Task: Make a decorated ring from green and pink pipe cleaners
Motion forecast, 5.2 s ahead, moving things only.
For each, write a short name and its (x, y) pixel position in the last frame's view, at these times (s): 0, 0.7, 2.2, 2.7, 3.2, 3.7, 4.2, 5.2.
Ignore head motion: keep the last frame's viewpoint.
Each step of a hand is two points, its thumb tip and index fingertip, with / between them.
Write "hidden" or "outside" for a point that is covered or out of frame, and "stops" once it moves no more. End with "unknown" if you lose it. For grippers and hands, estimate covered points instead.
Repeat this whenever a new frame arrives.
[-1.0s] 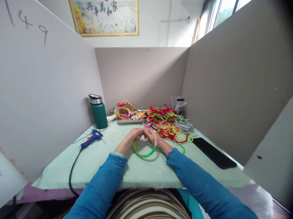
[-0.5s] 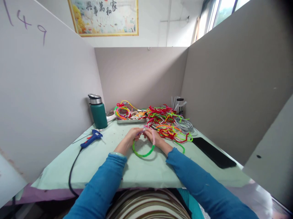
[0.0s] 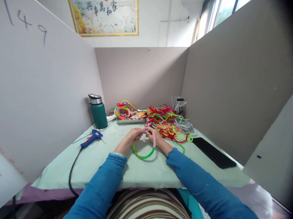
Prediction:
right hand: (146, 132)/(143, 130) (145, 133)/(144, 136) (146, 129)/(146, 135) (146, 132)/(144, 133) (145, 132)/(142, 128) (145, 132)/(146, 136) (145, 132)/(147, 137) (145, 133)/(145, 134)

